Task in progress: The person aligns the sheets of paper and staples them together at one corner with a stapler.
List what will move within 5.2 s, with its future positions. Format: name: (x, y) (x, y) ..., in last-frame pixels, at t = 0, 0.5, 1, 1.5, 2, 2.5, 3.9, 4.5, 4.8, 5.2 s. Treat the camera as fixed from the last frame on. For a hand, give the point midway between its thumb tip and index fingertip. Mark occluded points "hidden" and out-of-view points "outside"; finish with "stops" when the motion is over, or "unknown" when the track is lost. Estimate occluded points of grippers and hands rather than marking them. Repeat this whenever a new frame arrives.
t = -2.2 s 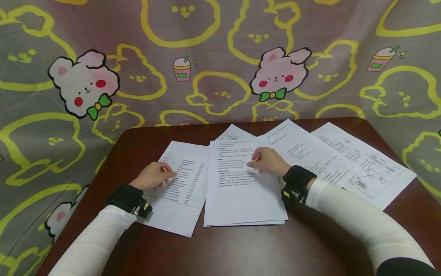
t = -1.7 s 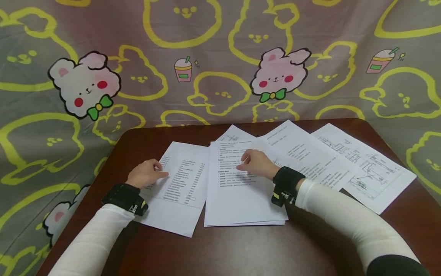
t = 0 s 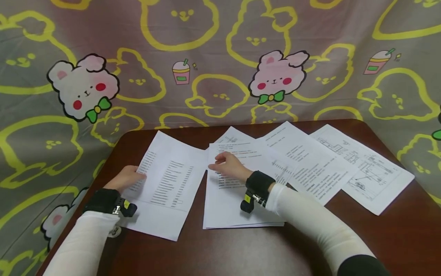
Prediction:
sheet with printed list: (165, 182) (159, 181) (160, 175) (167, 174) (184, 168) (201, 166) (236, 176) (240, 180) stops
left hand: (140, 174) (130, 172) (134, 167) (141, 167) (159, 163) (173, 159) (203, 173) (208, 178) stops
right hand: (204, 162) (194, 162) (178, 164) (185, 163) (201, 154) (218, 151) (247, 162) (253, 165) (254, 168) (257, 172)

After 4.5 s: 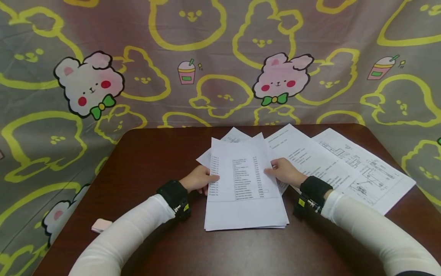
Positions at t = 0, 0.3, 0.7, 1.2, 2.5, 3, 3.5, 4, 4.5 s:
sheet with printed list: (242, 181) (243, 181) (243, 182) (244, 183) (251, 188) stops
left hand: (210, 178) (210, 178) (210, 180) (208, 181) (200, 176) (188, 165) (186, 158) (191, 156) (191, 155)
right hand: (255, 167) (256, 169) (259, 173) (259, 175) (271, 168) (284, 162) (289, 160) (285, 161) (279, 165)

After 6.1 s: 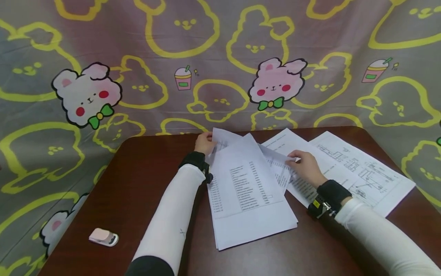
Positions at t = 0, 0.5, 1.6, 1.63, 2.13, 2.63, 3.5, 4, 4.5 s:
sheet with shaded table: (271, 161) (267, 148) (285, 137) (286, 138) (281, 160) (276, 159) (264, 155) (260, 164) (255, 177)
left hand: (206, 137) (213, 130) (227, 114) (227, 114) (226, 130) (220, 155) (223, 162) (217, 167) (210, 173)
right hand: (276, 159) (287, 150) (323, 122) (324, 122) (314, 135) (312, 148) (300, 158) (287, 167) (274, 165)

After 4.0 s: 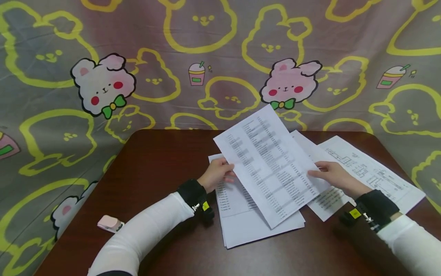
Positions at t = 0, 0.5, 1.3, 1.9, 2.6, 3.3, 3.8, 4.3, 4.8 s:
sheet with shaded table: (269, 163) (266, 175) (255, 190) (255, 191) stops
stack of printed papers: (265, 238) (265, 238) (266, 237) (261, 238) (254, 241) stops
left hand: (226, 164) (219, 169) (207, 178) (207, 177) (208, 175) (208, 174) (211, 172) (218, 169) (223, 167)
right hand: (295, 168) (282, 165) (268, 182) (268, 182) (269, 186) (270, 188) (273, 182) (278, 175) (291, 166)

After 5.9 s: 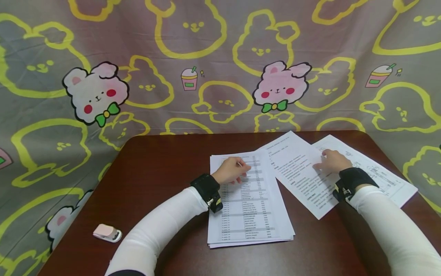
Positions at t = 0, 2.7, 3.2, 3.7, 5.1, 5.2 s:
sheet with text paragraphs: (303, 169) (312, 160) (304, 162) (293, 164) (252, 180) (250, 182)
left hand: (238, 168) (273, 168) (263, 166) (252, 167) (214, 178) (213, 178)

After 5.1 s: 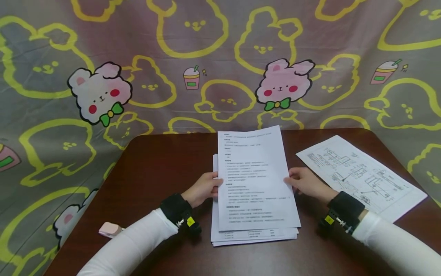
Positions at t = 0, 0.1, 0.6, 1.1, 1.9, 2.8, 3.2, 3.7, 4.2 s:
sheet with text paragraphs: (254, 179) (253, 180) (250, 184) (249, 187) stops
left hand: (217, 177) (215, 177) (212, 181) (210, 185) (209, 188) (208, 190) (207, 188) (221, 179) (239, 171)
right hand: (271, 178) (270, 179) (267, 182) (266, 185) (267, 187) (268, 188) (269, 186) (270, 178) (278, 169)

